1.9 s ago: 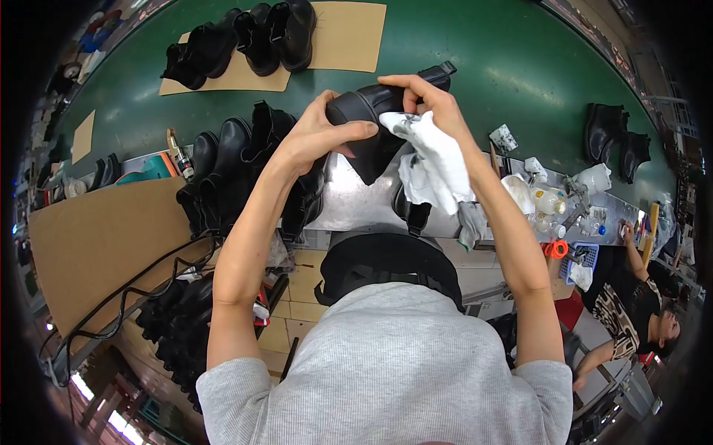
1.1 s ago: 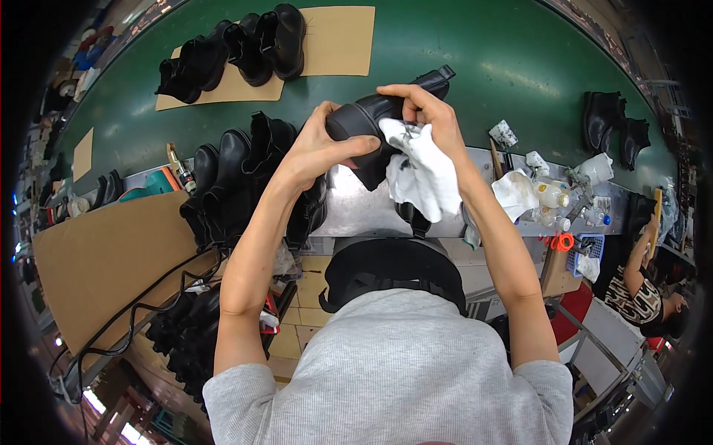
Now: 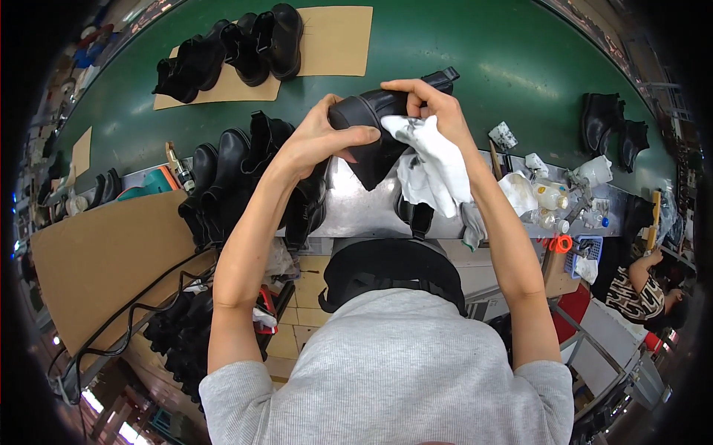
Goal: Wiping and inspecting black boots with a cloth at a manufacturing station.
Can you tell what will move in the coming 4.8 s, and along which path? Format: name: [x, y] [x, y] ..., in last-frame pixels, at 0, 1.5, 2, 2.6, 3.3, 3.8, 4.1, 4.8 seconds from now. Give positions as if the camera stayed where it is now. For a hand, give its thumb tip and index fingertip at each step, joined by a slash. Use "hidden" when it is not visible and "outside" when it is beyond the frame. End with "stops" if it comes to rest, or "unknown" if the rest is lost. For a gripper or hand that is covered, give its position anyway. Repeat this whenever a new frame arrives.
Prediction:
black ankle boot: [374, 126] [373, 121] [370, 121] [397, 147] [401, 149] [404, 155] [403, 162] [403, 166]
large stained white cloth: [432, 165] [432, 154] [424, 150] [468, 186] [466, 188] [472, 185] [483, 189] [475, 186]
left hand: [379, 131]/[353, 112] [376, 121]/[351, 106] [375, 123]/[351, 107] [405, 175]/[368, 138] [414, 187]/[368, 146] [417, 195]/[375, 148] [416, 203]/[375, 151] [415, 203]/[374, 148]
right hand: [394, 128]/[386, 93] [389, 116]/[384, 83] [386, 111]/[383, 82] [423, 142]/[418, 125] [426, 153]/[423, 132] [435, 147]/[432, 139] [432, 155]/[436, 146] [429, 151]/[431, 141]

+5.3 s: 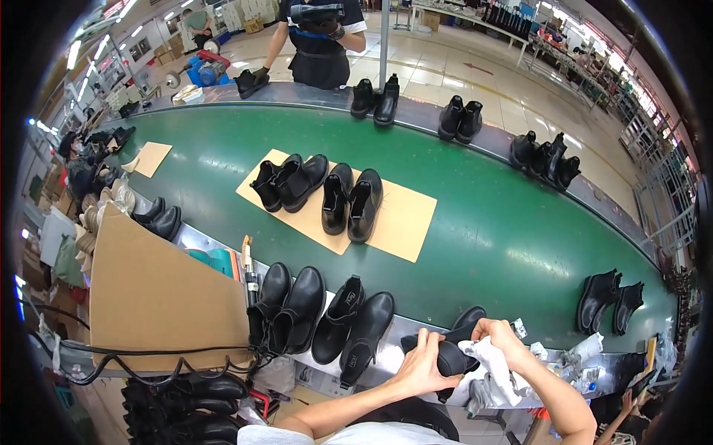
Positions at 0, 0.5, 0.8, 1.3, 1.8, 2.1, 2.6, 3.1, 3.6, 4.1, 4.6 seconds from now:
black ankle boot: [450, 352] [426, 347] [461, 345] [451, 342] [461, 348] [463, 351] [464, 354] [458, 344] [457, 323] stops
large stained white cloth: [487, 373] [465, 357] [486, 360] [485, 364] [501, 371] [498, 370] [499, 371] [498, 371] [478, 388] [485, 358] [485, 358]
small white cloth: [522, 374] [522, 374] [522, 374] [522, 374] [522, 374] [522, 374] [522, 374] [522, 374] [522, 374] [501, 376] [521, 403]
left hand: [458, 379]/[439, 339] [426, 364]/[414, 329] [464, 366]/[451, 331] [454, 365]/[438, 331] [461, 376]/[445, 339] [464, 377]/[446, 340] [466, 379]/[448, 343] [458, 366]/[441, 335] [442, 347]/[427, 320] [452, 343]/[432, 320] [451, 341]/[432, 319]
right hand: [475, 346]/[477, 343] [440, 331]/[443, 326] [478, 328]/[480, 327] [473, 333]/[471, 332] [479, 347]/[479, 345] [478, 337]/[481, 337] [476, 343]/[478, 346] [480, 347]/[480, 337] [490, 367]/[496, 350] [518, 366]/[523, 351] [548, 394]/[549, 386]

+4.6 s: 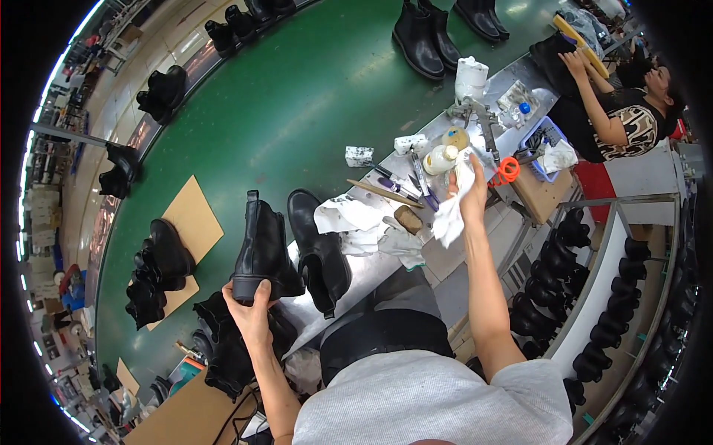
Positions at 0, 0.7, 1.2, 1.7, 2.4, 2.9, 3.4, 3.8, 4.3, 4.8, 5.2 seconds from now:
black ankle boot: [263, 251] [265, 261] [279, 267] [269, 270] [234, 285] [221, 302] [230, 280] [294, 286] [292, 289] [287, 341] [289, 342]
small white cloth: [453, 202] [455, 191] [357, 271] [340, 259] [298, 291] [337, 261] [425, 189] stops
pointed wooden stick: [384, 194] [384, 194] [384, 194] [384, 194] [384, 194] [384, 194] [384, 194] [384, 194] [369, 181] [297, 337] [301, 356]
left hand: [264, 280]/[242, 279] [286, 292]/[255, 292] [320, 290]/[271, 298] [312, 285]/[263, 298] [254, 309]/[241, 310] [214, 340]/[223, 319] [257, 320]/[234, 309] [335, 324]/[294, 313] [310, 323]/[276, 313] [268, 349]/[267, 342] [253, 356]/[279, 336]
right hand: [467, 169]/[460, 160] [455, 159]/[450, 150] [304, 274]/[301, 229] [293, 276]/[297, 256] [261, 294]/[244, 275] [310, 238]/[285, 236] [346, 231]/[343, 210] [334, 249]/[317, 236] [377, 184]/[376, 178] [312, 338]/[305, 330] [306, 356]/[319, 344]

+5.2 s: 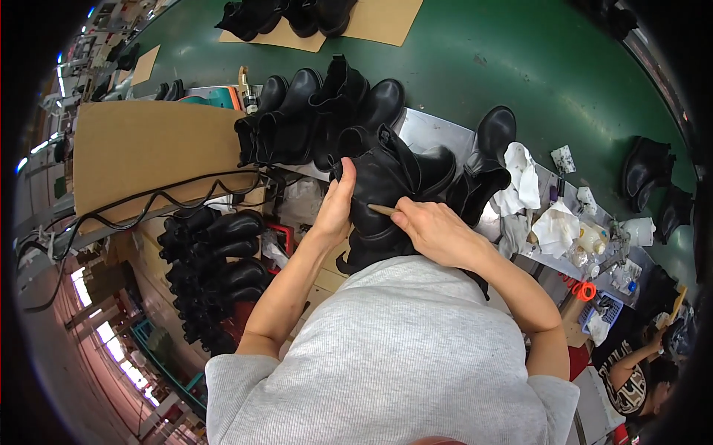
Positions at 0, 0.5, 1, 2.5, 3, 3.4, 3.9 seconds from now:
black ankle boot: [389, 187] [390, 187] [390, 188] [433, 146] [469, 110] [468, 84] [426, 147]
black ankle boot: [487, 165] [487, 165] [487, 165] [486, 160] [520, 129] [514, 100] [465, 163]
pointed wooden stick: [385, 210] [387, 205] [381, 206] [548, 215] stops
left hand: [344, 157]/[381, 171] [345, 156]/[385, 171] [342, 157]/[382, 170] [423, 158]/[410, 146] [451, 94]/[456, 109] [445, 74]/[460, 92] [448, 138]/[415, 100]
right hand: [395, 217]/[410, 221] [396, 210]/[413, 216] [389, 215]/[407, 215] [471, 180]/[504, 169] [541, 139]/[517, 142] [533, 110]/[507, 117] [458, 139]/[497, 135]

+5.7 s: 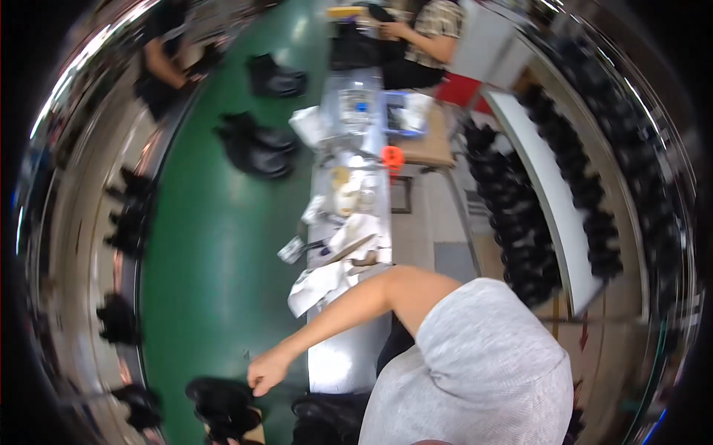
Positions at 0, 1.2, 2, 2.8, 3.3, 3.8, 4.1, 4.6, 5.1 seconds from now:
large stained white cloth: [320, 286] [320, 286] [320, 286] [320, 286] [320, 286] [320, 286] [325, 281] [315, 281] [457, 221]
black ankle boot: hidden [584, 253] [351, 380] [320, 376] [289, 377] [327, 392] [323, 392] [315, 387] [312, 394]
black ankle boot: hidden [583, 273] [347, 364] [303, 334] [288, 344] [347, 340] stops
left hand: [231, 440]/[212, 439] [484, 210]/[476, 188] [357, 393]/[351, 385] [326, 399]/[323, 377] [300, 403]/[304, 377] [332, 414]/[334, 392] [337, 426]/[336, 403] [323, 425]/[327, 405] [318, 432]/[320, 413]
right hand: [259, 398]/[265, 391] [593, 251]/[596, 262] [414, 386]/[414, 376] [311, 324]/[320, 322] [293, 320]/[315, 327] [366, 315]/[358, 310] [335, 249]/[321, 247] [341, 265]/[314, 272] [425, 190]/[409, 178]

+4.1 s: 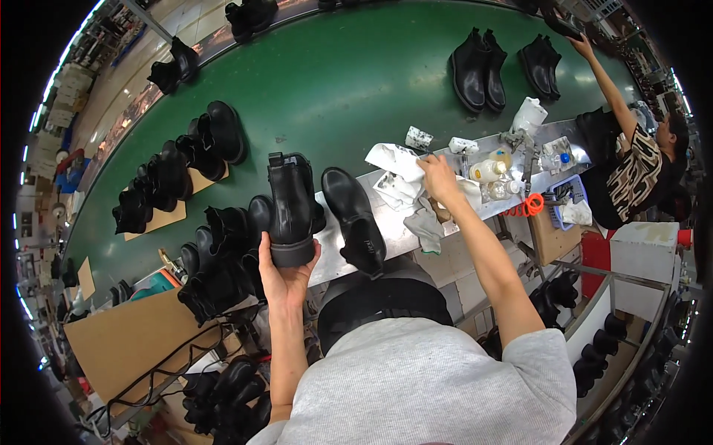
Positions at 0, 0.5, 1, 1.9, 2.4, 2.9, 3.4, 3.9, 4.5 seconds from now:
large stained white cloth: [397, 174] [419, 151] [525, 270] [484, 233] [333, 273] [331, 264] [358, 259] [384, 213] [396, 205]
black ankle boot: [293, 209] [294, 200] [281, 201] [282, 175] [288, 225] [302, 225] [295, 235] [309, 246] [309, 246]
left hand: [261, 236]/[285, 227] [256, 222]/[279, 219] [245, 223]/[266, 218] [238, 183]/[253, 184] [273, 212]/[263, 207] [287, 218]/[278, 212] [287, 230]/[278, 221] [279, 265]/[273, 266] [243, 37]/[257, 55]
right hand: [428, 172]/[423, 158] [425, 176]/[407, 153] [519, 230]/[521, 211] [515, 201]/[511, 189] [308, 231]/[290, 217] [315, 234]/[306, 226] [309, 243]/[304, 241] [376, 164]/[374, 154] [467, 201]/[466, 194]

